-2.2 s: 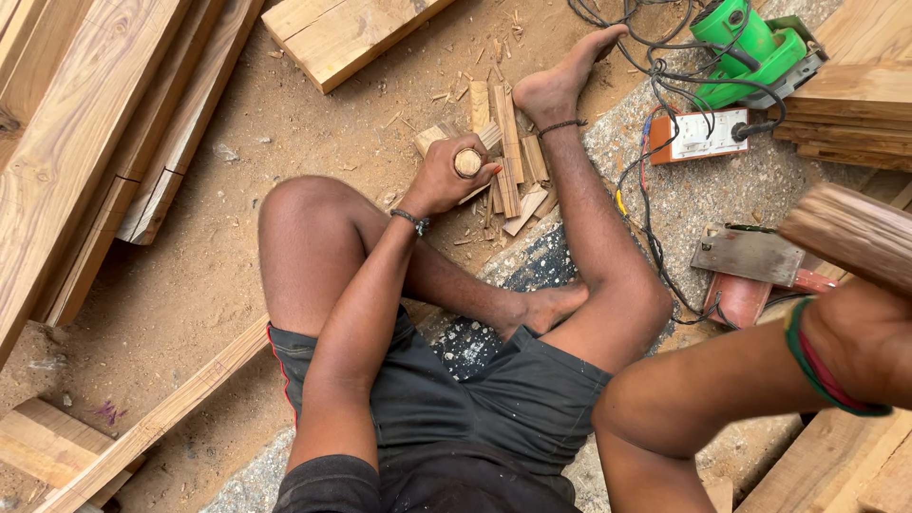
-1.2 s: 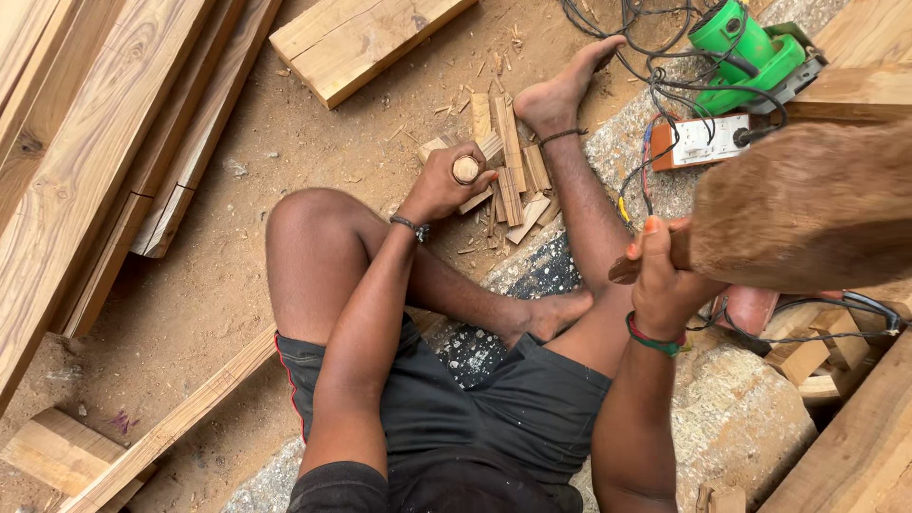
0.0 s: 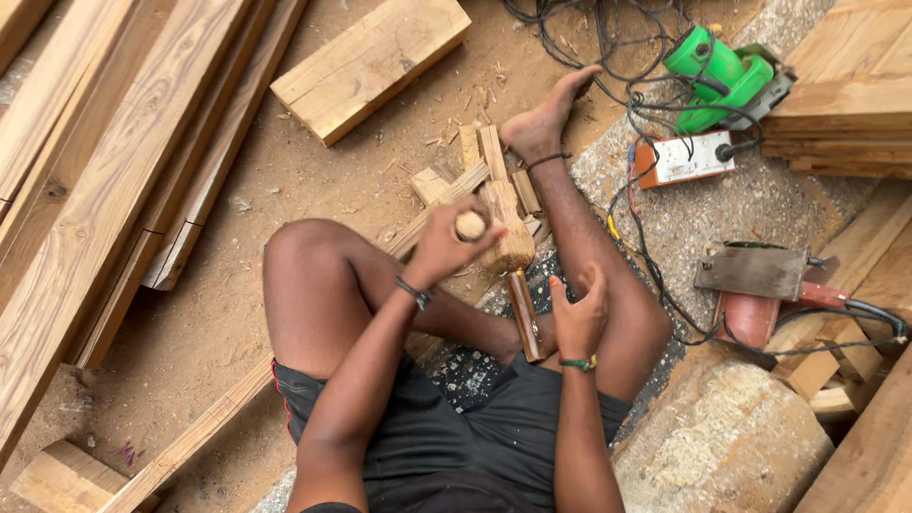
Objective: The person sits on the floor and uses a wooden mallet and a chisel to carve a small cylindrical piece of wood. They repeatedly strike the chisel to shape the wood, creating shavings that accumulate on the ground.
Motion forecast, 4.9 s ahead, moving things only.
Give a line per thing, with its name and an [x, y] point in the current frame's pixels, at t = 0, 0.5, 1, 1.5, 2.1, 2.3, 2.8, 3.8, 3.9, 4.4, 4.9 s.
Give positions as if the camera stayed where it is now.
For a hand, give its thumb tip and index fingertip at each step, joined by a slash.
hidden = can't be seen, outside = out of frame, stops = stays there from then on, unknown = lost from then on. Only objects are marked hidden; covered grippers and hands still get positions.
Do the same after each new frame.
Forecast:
wooden-handled chisel: [469, 228] [540, 306] [526, 306] [546, 300] [554, 298] [551, 290] [553, 286] [444, 158] [405, 136] [466, 180] [466, 184]
long narrow wooden plank: [254, 382] [254, 382] [247, 399] [254, 397] [247, 394] [251, 400] [272, 403] [243, 394] stops
left hand: [504, 231]/[487, 226] [354, 270]/[318, 240] [284, 380]/[264, 362] [296, 369]/[267, 335] [277, 376]/[251, 357] [280, 383]/[257, 367] [296, 392]/[274, 371] [471, 174]/[468, 163] [443, 135]/[430, 130] [489, 188]/[472, 172] [493, 199]/[475, 183]
right hand: [545, 281]/[582, 263] [511, 313]/[506, 311] [505, 315]/[501, 316] [520, 302]/[517, 301] [528, 294]/[523, 294] [524, 292]/[517, 290] [530, 290]/[525, 293] [503, 268]/[516, 248] [535, 281]/[542, 275] [500, 287]/[522, 274] [493, 290]/[518, 273]

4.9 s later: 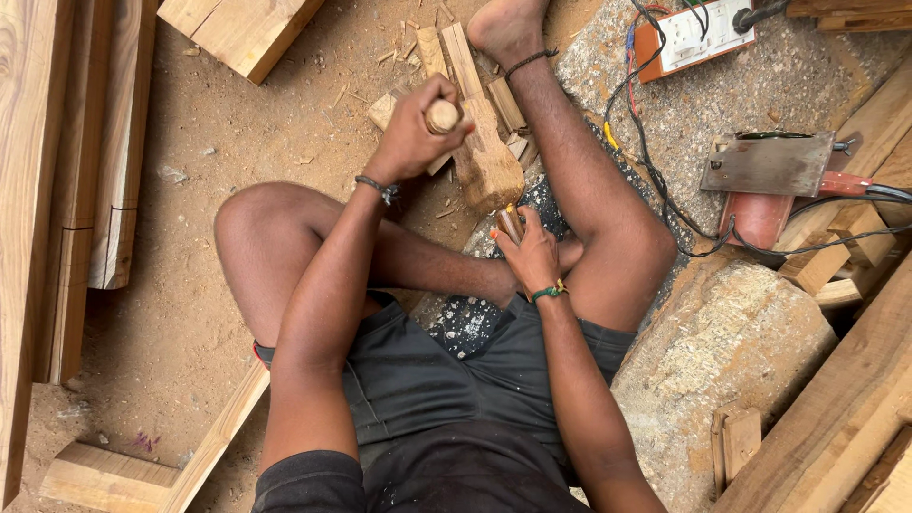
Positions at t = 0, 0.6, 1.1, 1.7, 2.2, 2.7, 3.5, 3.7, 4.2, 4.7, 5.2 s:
wooden mallet: [494, 185] [501, 173] [551, 163] [715, 195] [817, 313] [763, 269] [570, 185] [794, 239] [516, 154] [713, 235] [697, 216]
wooden-handled chisel: [442, 118] [426, 111] [440, 135] [427, 122] [434, 132] [436, 131] [437, 139] [433, 135] [425, 133] [439, 90] [462, 107]
left hand: [478, 131]/[453, 115] [459, 135]/[444, 124] [469, 156]/[449, 143] [462, 141]/[441, 132] [468, 150]/[446, 141] [468, 147]/[446, 137] [464, 156]/[454, 133] [466, 153]/[443, 142] [451, 151]/[445, 125] [471, 105]/[450, 102] [490, 124]/[470, 118]
right hand: [495, 231]/[521, 207] [505, 233]/[528, 206] [531, 232]/[549, 209] [608, 247]/[645, 214] [725, 272]/[823, 255] [891, 293]/[854, 268] [569, 235]/[605, 213] [670, 218]/[744, 214] [546, 218]/[570, 206] [637, 290]/[644, 289] [632, 274]/[638, 275]

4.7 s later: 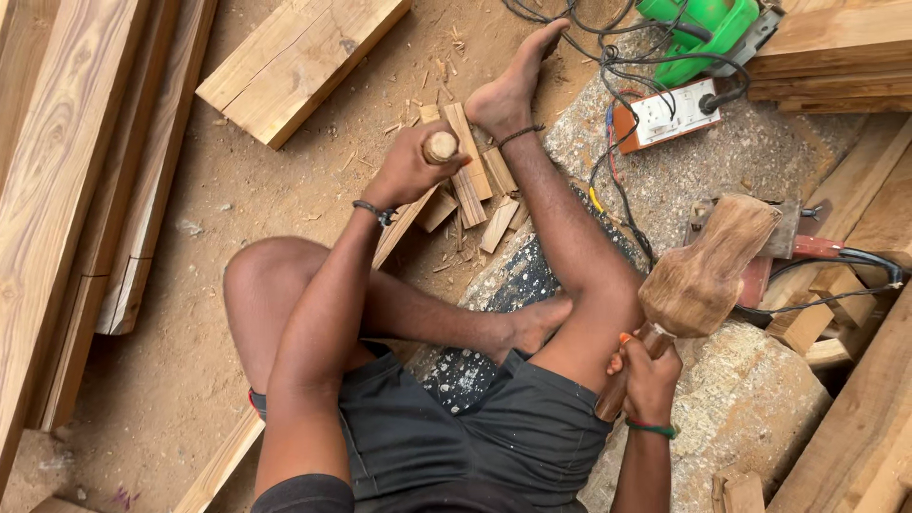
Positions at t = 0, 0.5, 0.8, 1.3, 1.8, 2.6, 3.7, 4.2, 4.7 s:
wooden mallet: [693, 289] [679, 274] [675, 276] [679, 271] [834, 338] [846, 284] [566, 249] [530, 286] [530, 286]
wooden-handled chisel: [439, 148] [460, 163] [457, 159] [460, 159] [456, 157] [457, 154] [367, 115] [521, 303] [533, 354]
left hand: [469, 163]/[449, 159] [486, 179]/[467, 173] [483, 177]/[466, 170] [485, 175]/[464, 168] [485, 172]/[465, 166] [486, 172]/[467, 162] [415, 125]/[396, 131] [558, 331]/[531, 276] [392, 460]/[331, 416]
right hand: [624, 337]/[631, 337] [619, 322]/[625, 323] [617, 322]/[624, 325] [617, 317]/[624, 322] [577, 228]/[594, 228] [475, 112]/[497, 100] [541, 314]/[550, 310] [543, 335]/[581, 298] [504, 383]/[502, 384]

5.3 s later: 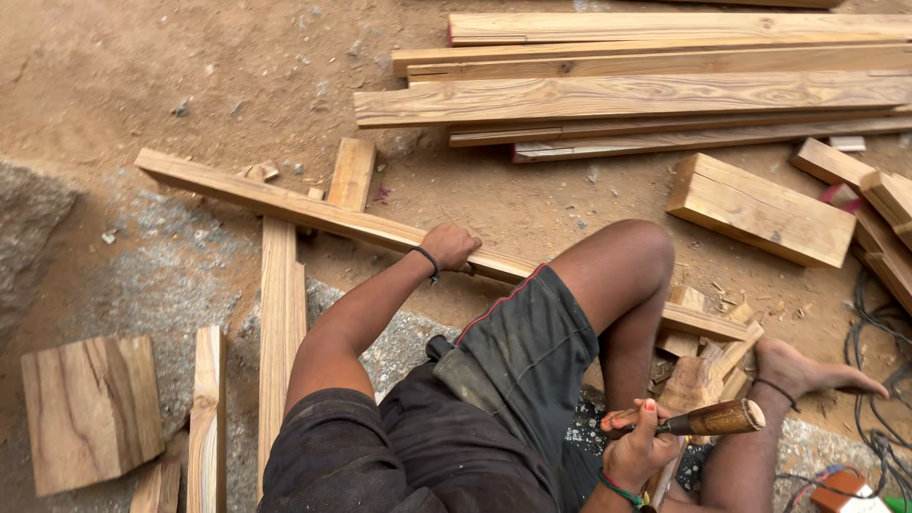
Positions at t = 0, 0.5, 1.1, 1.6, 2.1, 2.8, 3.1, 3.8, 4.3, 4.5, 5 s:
wooden-handled chisel: [691, 423] [715, 481] [673, 474] [667, 464] [661, 454] [654, 427] [655, 426] [653, 423] [655, 424] [651, 424] [656, 435]
long narrow wooden plank: [449, 251] [450, 81] outside [401, 180] [409, 222] [436, 220] [458, 221] [449, 213] [434, 232] [437, 228] [450, 208]
left hand: [470, 273]/[468, 250] [478, 80]/[455, 78] outside [368, 149]/[368, 158] [388, 211]/[402, 207] [464, 245]/[456, 243] [497, 252]/[501, 215] [481, 240]/[483, 211] [476, 246]/[489, 231] [483, 240]/[491, 217] [500, 233]/[504, 209]
right hand: [650, 403]/[641, 403] [679, 454]/[661, 455] [639, 433]/[628, 438] [641, 413]/[630, 419] [624, 436]/[608, 443] [624, 412]/[608, 415] [624, 411]/[609, 414] [627, 406]/[610, 407] [628, 405]/[612, 405] [626, 409]/[610, 407] [630, 414]/[613, 411]

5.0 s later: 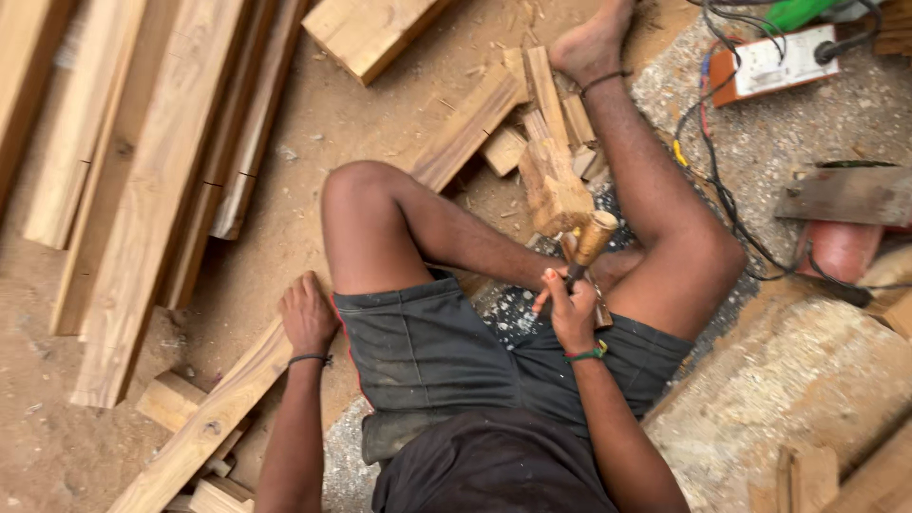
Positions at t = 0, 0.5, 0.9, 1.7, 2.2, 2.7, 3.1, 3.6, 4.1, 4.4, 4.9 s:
wooden mallet: [560, 207] [560, 207] [560, 207] [560, 207] [560, 207] [564, 204] [566, 201] [669, 196] [673, 205] [695, 195] [852, 187]
wooden-handled chisel: [584, 254] [587, 245] [586, 241] [556, 113] [536, 168] [499, 69] [524, 93] [521, 98] [538, 99] [541, 121] [535, 102]
long narrow wooden plank: [282, 339] [298, 345] [307, 326] [328, 256] stops
left hand: [337, 291]/[314, 277] [338, 298]/[326, 291] [358, 306]/[327, 278] [609, 143]/[603, 134] [559, 191]/[561, 145] [530, 70]/[513, 59] [552, 115]/[537, 99] [553, 117]/[544, 104] [563, 124]/[547, 113] [561, 141]/[549, 129] [561, 126]/[547, 116]
right hand: [552, 270]/[545, 279] [565, 262]/[551, 259] [564, 250]/[551, 245] [528, 185]/[528, 180] [499, 193]/[518, 169] [559, 224]/[599, 204] [558, 238]/[583, 219] [603, 247]/[606, 242] [616, 257]/[636, 249] [633, 247]/[660, 236] [794, 189]/[885, 192]

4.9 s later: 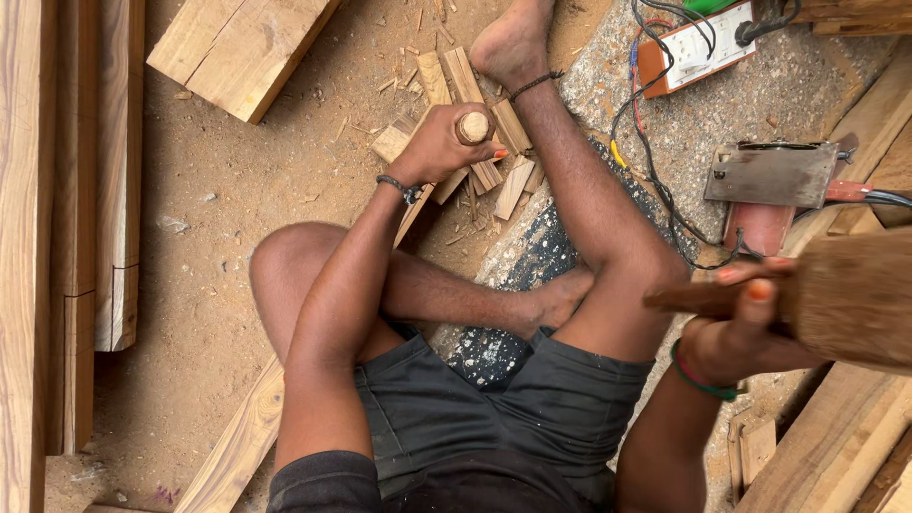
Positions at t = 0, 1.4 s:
wooden mallet: [826, 299] [786, 163]
wooden-handled chisel: [472, 130] [494, 140]
right hand: [764, 277]/[843, 275] [722, 155]/[769, 143]

